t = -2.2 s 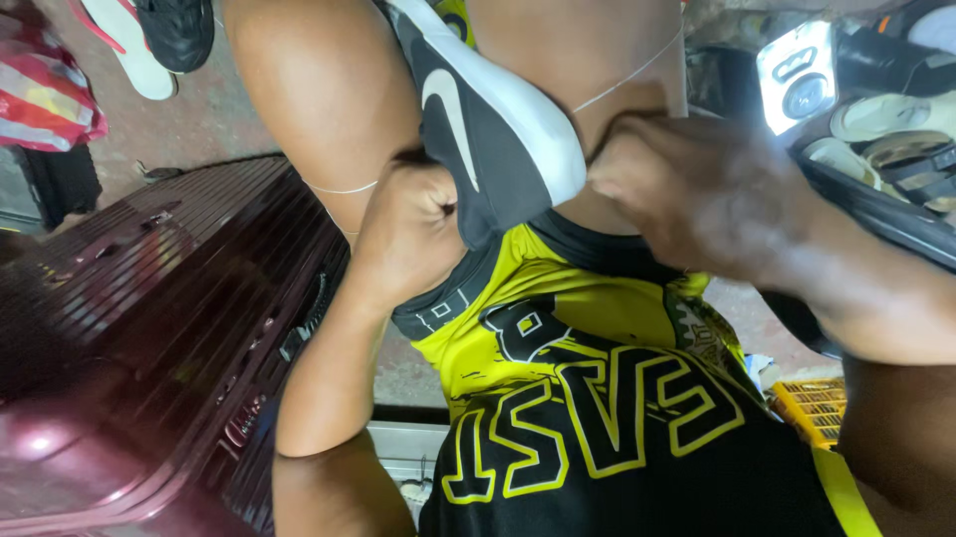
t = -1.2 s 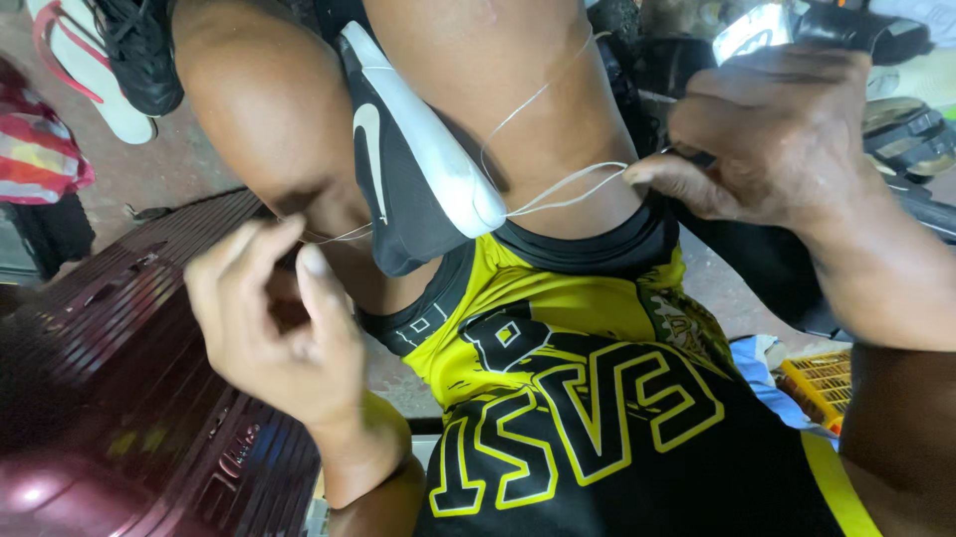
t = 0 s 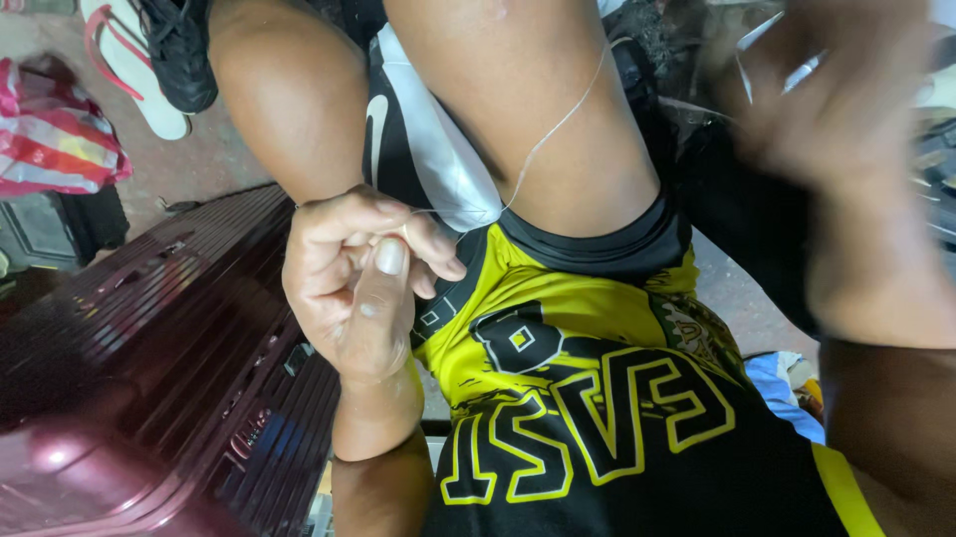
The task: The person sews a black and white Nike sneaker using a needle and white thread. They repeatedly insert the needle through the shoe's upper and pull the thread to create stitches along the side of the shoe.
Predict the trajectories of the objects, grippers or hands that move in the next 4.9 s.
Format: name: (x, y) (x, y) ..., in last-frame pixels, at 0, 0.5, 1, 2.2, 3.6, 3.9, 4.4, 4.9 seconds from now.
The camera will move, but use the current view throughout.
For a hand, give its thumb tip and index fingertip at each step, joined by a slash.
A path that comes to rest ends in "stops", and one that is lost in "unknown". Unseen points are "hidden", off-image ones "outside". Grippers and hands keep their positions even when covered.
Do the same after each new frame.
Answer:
black and white Nike sneaker: (421, 142) (421, 142) (421, 142) (385, 143) (382, 163) (391, 158) (389, 120) (403, 144)
sewing awl needle with handle: (777, 72) (597, 211) hidden (507, 198) (574, 159) (558, 126) (552, 90) (536, 153)
white thread: (530, 157) (529, 227) (568, 153) (329, 244) (559, 184) (524, 202) (528, 104) (513, 93)
left hand: (391, 239)/(387, 222) (553, 252)/(510, 140) (547, 262)/(448, 151) (214, 262)/(214, 324) (344, 253)/(344, 224) (381, 237)/(338, 261) (362, 218)/(309, 257) (426, 224)/(412, 196)
right hand: (725, 22)/outside (575, 245)/(566, 214) (846, 104)/(861, 69) (446, 218)/(456, 157) (547, 190)/(571, 205) (532, 163)/(547, 200) (498, 135)/(548, 164) (547, 134)/(535, 189)

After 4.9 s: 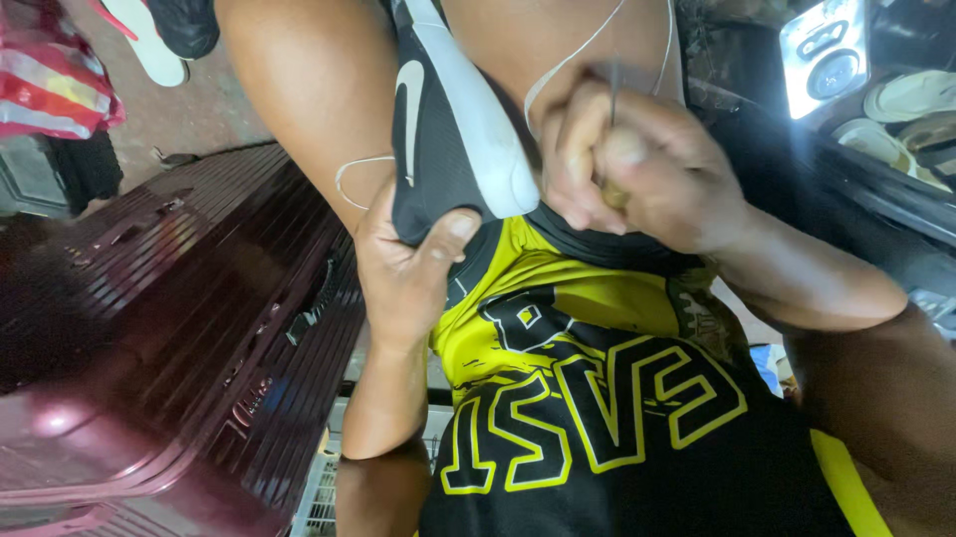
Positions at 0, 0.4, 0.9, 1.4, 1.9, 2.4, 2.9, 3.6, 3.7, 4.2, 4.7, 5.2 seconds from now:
black and white Nike sneaker: (456, 127) (409, 136) (413, 134) (441, 123) (449, 126) (424, 93) (411, 108) (448, 121) (455, 120) (453, 120) (470, 105) (464, 119)
sewing awl needle with handle: (612, 149) (706, 199) (589, 243) (558, 205) (566, 190) (525, 168) (571, 148) (590, 157) (601, 161) (632, 162) (581, 158) (569, 164)
white thread: (560, 72) (615, 71) (615, 71) (615, 71) (615, 71) (615, 71) (609, 64) (453, 203) (436, 227) (340, 197) (622, 63) (608, 71)
left hand: (472, 214)/(455, 181) (393, 232)/(399, 171) (408, 224)/(407, 159) (453, 207)/(445, 159) (495, 234)/(452, 155) (489, 201)/(449, 137) (373, 221)/(362, 202) (373, 244)/(355, 246) (331, 271)/(328, 267) (432, 182)/(414, 208) (484, 175)/(481, 182) (480, 180)/(482, 179)
right hand: (634, 131)/(601, 187) (659, 181)/(629, 150) (550, 231)/(507, 211) (594, 218)/(545, 198) (587, 204)/(559, 178) (559, 176)/(547, 163) (531, 161)/(537, 156) (547, 165)/(546, 159) (556, 169)/(551, 161) (583, 183)/(566, 161) (585, 175)/(582, 159) (580, 180)/(571, 170)

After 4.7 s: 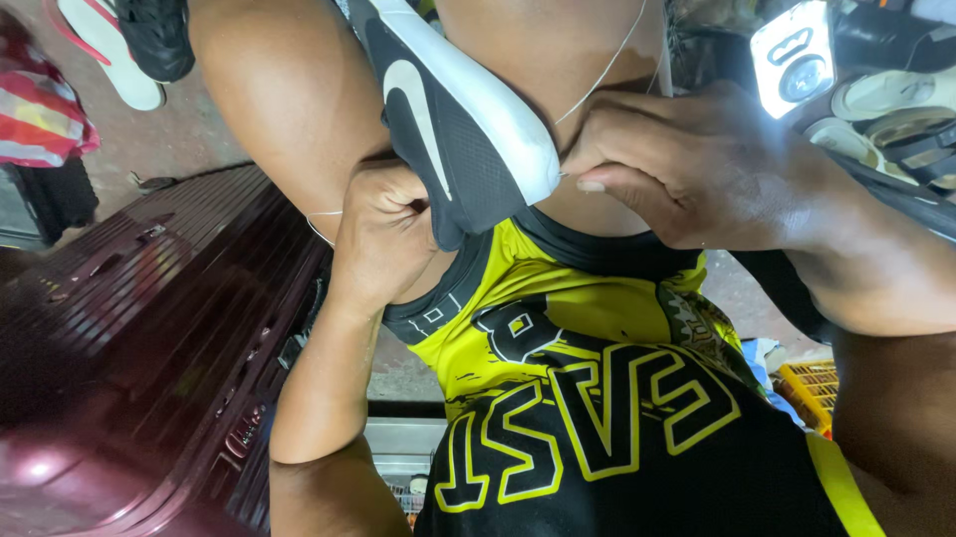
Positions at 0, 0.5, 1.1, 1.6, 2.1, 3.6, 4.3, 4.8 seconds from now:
black and white Nike sneaker: (460, 122) (456, 135) (458, 126) (421, 127) stops
sewing awl needle with handle: (575, 172) (563, 178) (587, 163) (714, 120) (731, 160) hidden (708, 204) (533, 233)
white thread: (605, 72) (591, 80) (586, 65) (591, 160) (602, 154) (546, 166) (558, 205) (341, 220)
left hand: (477, 191)/(474, 198) (473, 196)/(476, 195) (465, 195)/(454, 208) (364, 205)/(355, 198) (624, 197)/(621, 179) (411, 265)/(377, 218) (418, 244)/(378, 187) (566, 257)/(517, 215)
right hand: (580, 188)/(577, 173) (575, 192)/(566, 184) (558, 194)/(638, 152) (674, 140)/(782, 124) (663, 184)/(763, 165) unknown

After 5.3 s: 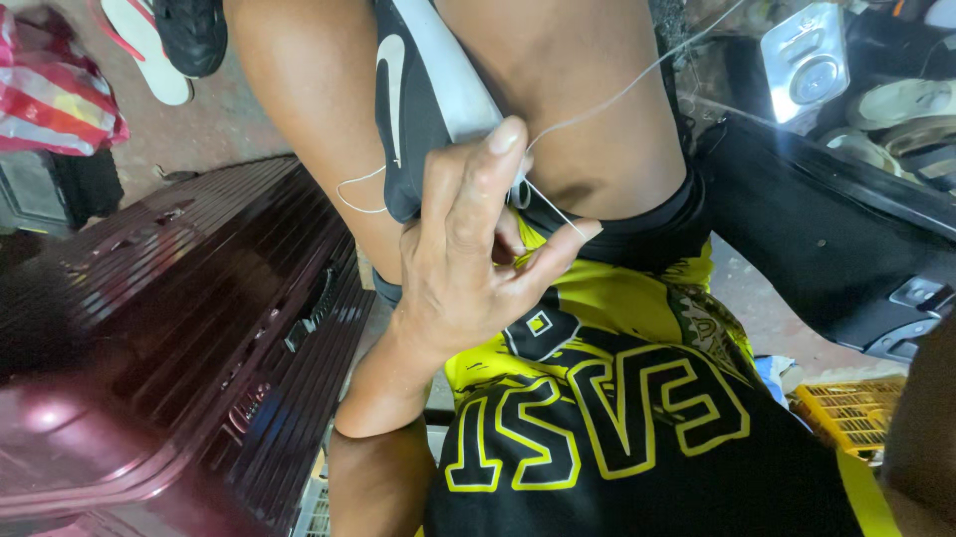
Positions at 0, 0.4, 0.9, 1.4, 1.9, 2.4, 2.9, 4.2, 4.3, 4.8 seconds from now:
black and white Nike sneaker: (426, 97) (426, 97) (437, 115) (460, 98) (481, 103) (508, 99) (572, 76) (470, 93) stops
sewing awl needle with handle: (573, 190) (592, 194) (543, 170) (572, 139) (580, 140) (642, 142) (703, 137) (636, 156) (657, 159) (607, 147)
white thread: (590, 112) (552, 198) (549, 160) (339, 194) (308, 178) (405, 151) (484, 148) (588, 141) (586, 135) (584, 147)
left hand: (590, 227)/(498, 127) (580, 215)/(498, 122) (431, 212)/(395, 206) (223, 214)/(235, 275) (391, 191)/(382, 170) (328, 197)/(321, 226) (488, 149)/(386, 134) (493, 150)/(478, 148) (490, 151)/(472, 151) (468, 160)/(474, 116)
right hand: (849, 106)/(875, 79) (628, 165)/(618, 129) (492, 224)/(488, 115) (499, 178)/(507, 76) (513, 180)/(521, 79) (572, 173)/(599, 72) (626, 154)/(696, 66) (590, 214)/(623, 45) (607, 216)/(630, 45) (574, 161)/(611, 153)

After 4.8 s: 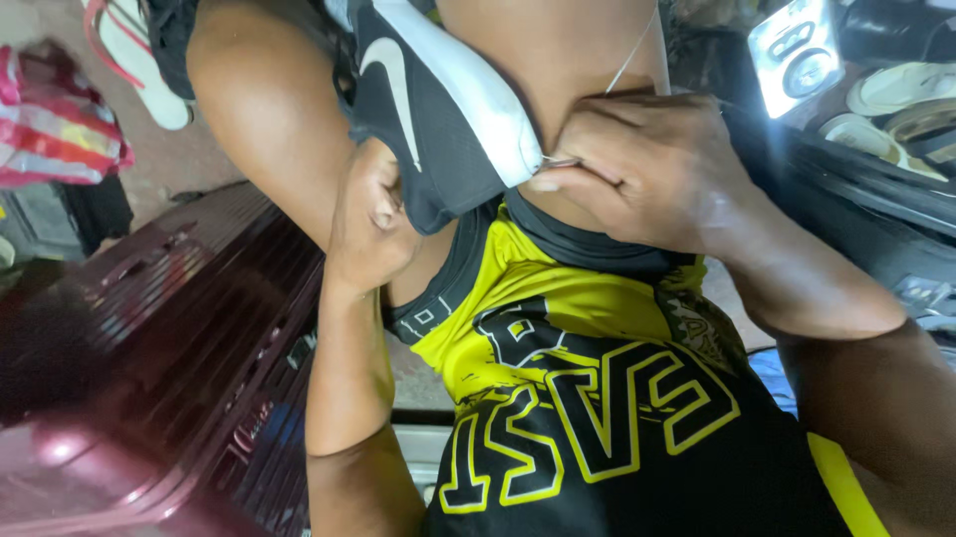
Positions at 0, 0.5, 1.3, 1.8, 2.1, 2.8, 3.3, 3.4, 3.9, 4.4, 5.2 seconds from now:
black and white Nike sneaker: (438, 116) (443, 111) (441, 71) (400, 71) (378, 95) (393, 108) (418, 105) (416, 106) (414, 108) (399, 107) (460, 129)
sewing awl needle with handle: (575, 164) (616, 91) (679, 59) outside (550, 192) (524, 185) (521, 156) (531, 154) (515, 162) (544, 135) (641, 138)
white thread: (560, 160) (638, 45) (552, 140) (566, 66) (566, 66) (566, 66) (566, 66) (566, 66) (566, 66) (566, 66) (620, 63)
left hand: (438, 185)/(441, 143) (462, 190)/(461, 176) (418, 212)/(439, 124) (380, 184)/(392, 102) (360, 196)/(375, 104) (410, 209)/(408, 130) (468, 184)/(434, 123) (468, 191)/(436, 125) (477, 203)/(441, 127) (426, 207)/(397, 175) (473, 187)/(472, 165)
right hand: (544, 180)/(580, 170) (601, 112)/(618, 155) (658, 29)/(656, 95) outside (551, 192)/(525, 157) (527, 187)/(491, 166) (540, 147)/(501, 143) (536, 155)/(510, 147) (535, 160)/(521, 154) (515, 137)/(520, 135) (592, 130)/(606, 132)

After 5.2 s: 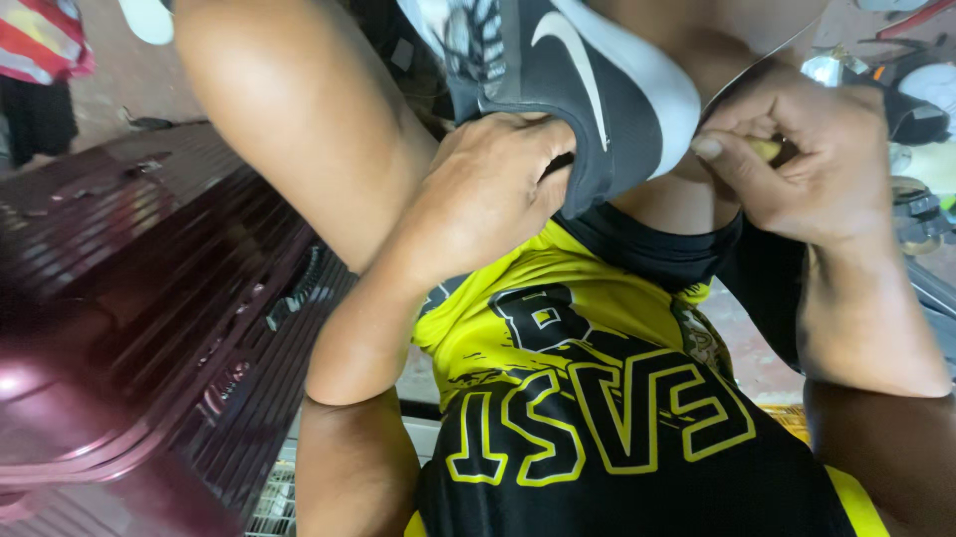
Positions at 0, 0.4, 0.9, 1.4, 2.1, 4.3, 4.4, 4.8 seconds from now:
black and white Nike sneaker: (590, 97) (552, 61) (506, 55) (516, 48) (515, 81) (581, 26) stops
sewing awl needle with handle: (759, 148) (733, 125) hidden hidden (651, 134) hidden hidden (640, 191)
white thread: (754, 67) (528, 166) hidden hidden (654, 39) (687, 100) (634, 82) (624, 124)
left hand: (587, 163)/(589, 139) (493, 190)/(506, 153) (507, 119)/(491, 151) (507, 145)/(496, 164) (513, 161)/(499, 177) (659, 213)/(633, 44) (663, 212)/(635, 43) (646, 212)/(651, 106)
right hand: (706, 130)/(721, 135) (681, 126)/(690, 129) (591, 142)/(593, 136) (634, 136)/(633, 109) (619, 165)/(717, 140) unknown

